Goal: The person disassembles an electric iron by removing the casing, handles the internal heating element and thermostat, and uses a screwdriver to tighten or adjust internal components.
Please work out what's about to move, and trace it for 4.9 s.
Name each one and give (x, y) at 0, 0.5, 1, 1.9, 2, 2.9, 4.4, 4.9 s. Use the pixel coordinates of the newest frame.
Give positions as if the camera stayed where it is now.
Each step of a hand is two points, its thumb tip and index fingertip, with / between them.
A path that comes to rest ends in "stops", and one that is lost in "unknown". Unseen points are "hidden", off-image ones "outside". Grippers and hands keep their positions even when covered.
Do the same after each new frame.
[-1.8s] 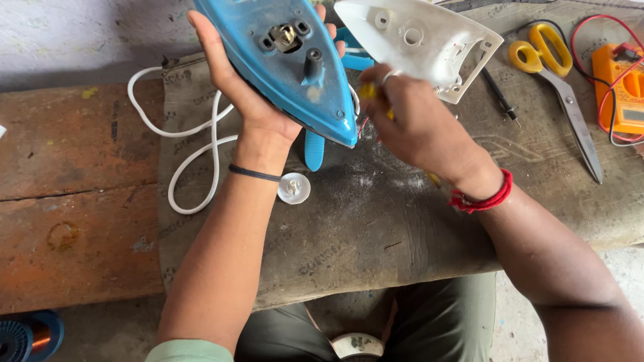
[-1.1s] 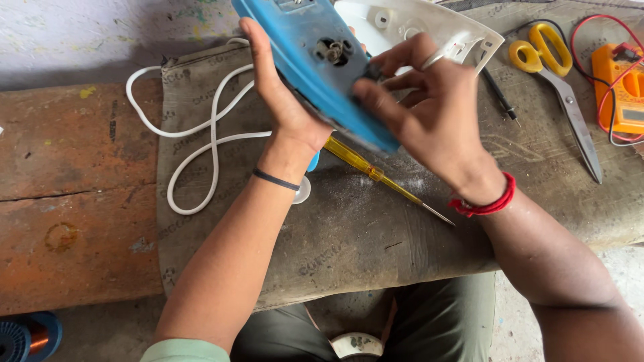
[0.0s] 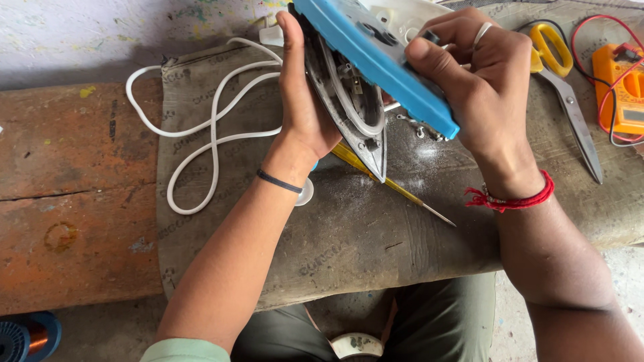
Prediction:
blue plastic iron casing: (374, 52) (377, 52) (422, 36) (491, 30) (499, 29) (503, 31) (441, 35) (438, 40)
metal iron soleplate with heating element: (350, 101) (349, 98) (367, 87) (407, 47) (413, 46) (414, 43) (385, 72) (377, 80)
left hand: (274, 22)/(366, 35) (283, 17)/(368, 31) (341, 42)/(382, 39) (376, 51)/(340, 19) (377, 52)/(342, 17) (378, 47)/(366, 29) (395, 66)/(388, 40) (353, 70)/(392, 55)
right hand: (412, 45)/(417, 45) (418, 43)/(416, 43) (464, 10)/(445, 34) (503, 13)/(457, 3) (518, 10)/outside (480, 19)/(454, 10) (483, 11)/(462, 43) (493, 14)/(467, 39)

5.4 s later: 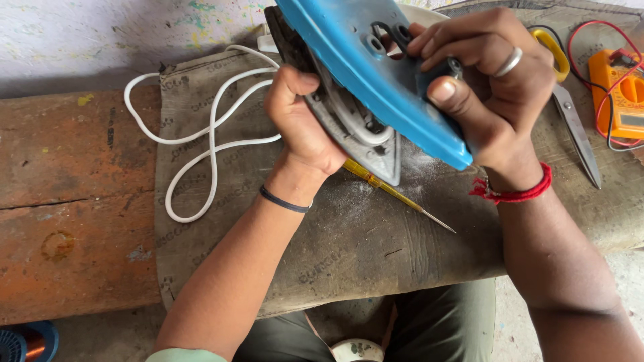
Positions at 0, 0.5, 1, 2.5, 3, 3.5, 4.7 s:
blue plastic iron casing: (367, 62) (358, 69) (360, 65) (331, 58) (331, 60) (350, 52) (335, 56)
metal iron soleplate with heating element: (342, 111) (332, 125) (333, 122) (287, 104) (283, 104) (338, 134) (315, 111)
left hand: (308, 76)/(358, 44) (308, 79)/(325, 66) (309, 77)/(343, 55) (330, 104)/(333, 87) (332, 106)/(335, 90) (341, 112)/(345, 104) (264, 59)/(301, 28)
right hand: (430, 80)/(431, 61) (409, 119)/(422, 88) (418, 116)/(427, 83) (409, 109)/(404, 42) (411, 109)/(403, 43) (430, 97)/(424, 23) (408, 98)/(390, 41)

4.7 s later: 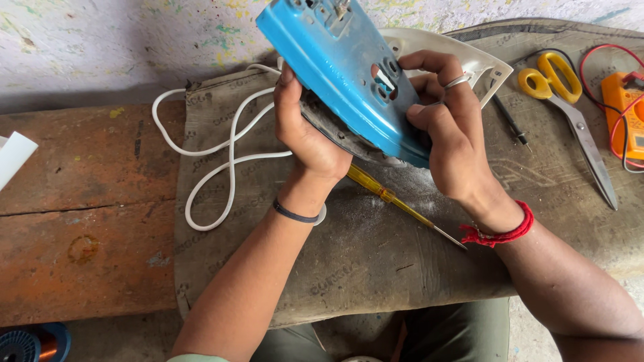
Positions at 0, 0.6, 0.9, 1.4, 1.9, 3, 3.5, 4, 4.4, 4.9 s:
blue plastic iron casing: (352, 75) (400, 61) (428, 66) (434, 72) (453, 63) (536, 41) outside outside outside outside
metal iron soleplate with heating element: (332, 126) (365, 119) (366, 115) (378, 112) (365, 119) (333, 118) (341, 118) (338, 116) (339, 119) (343, 119)
left hand: (286, 77)/(321, 49) (320, 69)/(357, 42) (313, 53)/(369, 54) (385, 81)/(338, 29) (323, 64)/(370, 61) (248, 57)/(340, 20) (258, 54)/(354, 30) (256, 50)/(343, 23) (257, 54)/(356, 35) (258, 55)/(355, 25)
right hand: (421, 116)/(404, 62) (474, 75)/(433, 49) (470, 66)/(434, 62) (467, 48)/(422, 70) (484, 43)/(430, 52) (531, 36)/(560, 16) outside outside outside outside

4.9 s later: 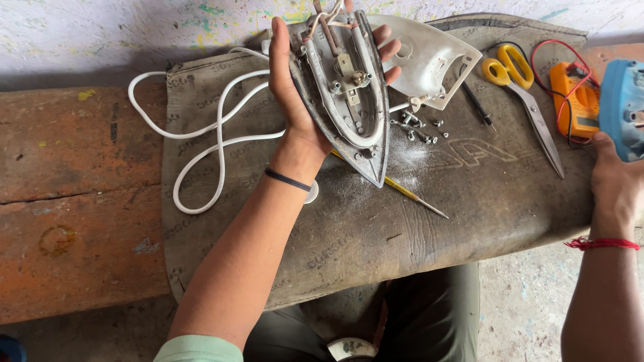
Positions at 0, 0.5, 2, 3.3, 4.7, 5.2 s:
metal iron soleplate with heating element: (347, 93) (343, 98) (328, 84) (355, 106) (358, 120) (351, 116)
left hand: (270, 28)/(360, 6) (267, 30)/(351, 4) (252, 31)/(331, 9) (315, 27)/(379, 36) (340, 44)/(386, 53) (323, 36)/(375, 45)

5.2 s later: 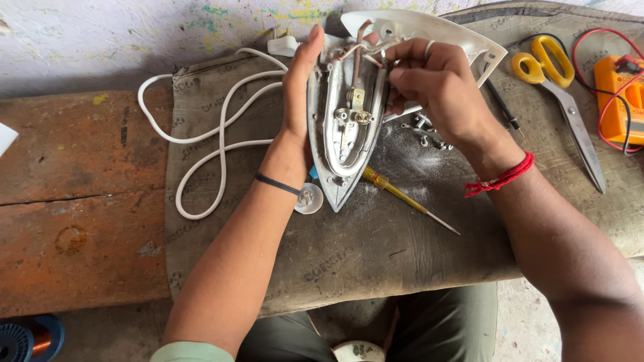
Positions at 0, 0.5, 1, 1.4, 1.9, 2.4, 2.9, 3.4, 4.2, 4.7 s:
metal iron soleplate with heating element: (347, 121) (349, 123) (350, 123) (356, 124) (363, 129) (363, 128) (362, 128) (359, 122) (348, 120) (348, 126)
left hand: (309, 34)/(376, 40) (319, 41)/(374, 40) (323, 37)/(382, 35) (329, 35)/(389, 48) (339, 38)/(399, 53) (337, 40)/(398, 57) (339, 41)/(396, 52) (322, 48)/(396, 45) (290, 33)/(377, 34) (307, 37)/(387, 34)
right hand: (397, 74)/(385, 64) (381, 116)/(382, 72) (379, 80)/(390, 43) (402, 53)/(404, 51) (416, 40)/(413, 54) (403, 56)/(404, 60) (407, 68)/(406, 78) (395, 119)/(388, 110) (400, 79)/(393, 61) (398, 58)/(396, 72)

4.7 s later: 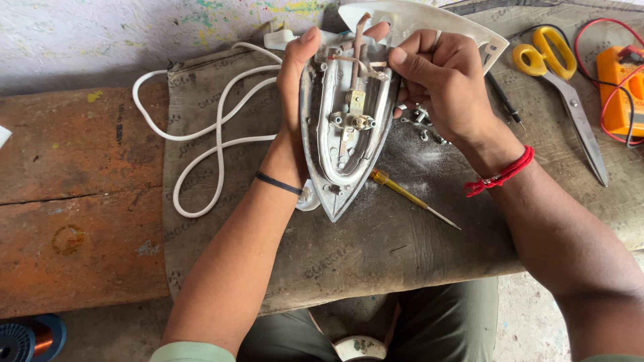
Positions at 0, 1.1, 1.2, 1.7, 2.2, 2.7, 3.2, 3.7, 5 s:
metal iron soleplate with heating element: (347, 123) (338, 120) (338, 120) (340, 120) (348, 126) (349, 127) (329, 107) (321, 104) (365, 150)
yellow tester screwdriver: (391, 184) (391, 184) (391, 184) (391, 184) (391, 184) (391, 184) (391, 184) (413, 167) (457, 39)
left hand: (304, 31)/(386, 27) (278, 28)/(377, 33) (279, 27)/(378, 33) (285, 25)/(381, 29) (302, 30)/(388, 45) (310, 32)/(394, 42) (262, 23)/(352, 12) (248, 28)/(336, 18) (353, 87)/(367, 57)
right hand: (397, 52)/(395, 67) (379, 89)/(389, 64) (380, 89)/(388, 63) (386, 73)/(389, 58) (410, 52)/(406, 46) (411, 38)/(397, 51) (396, 115)/(393, 121) (391, 144)/(392, 147) outside/(514, 18)

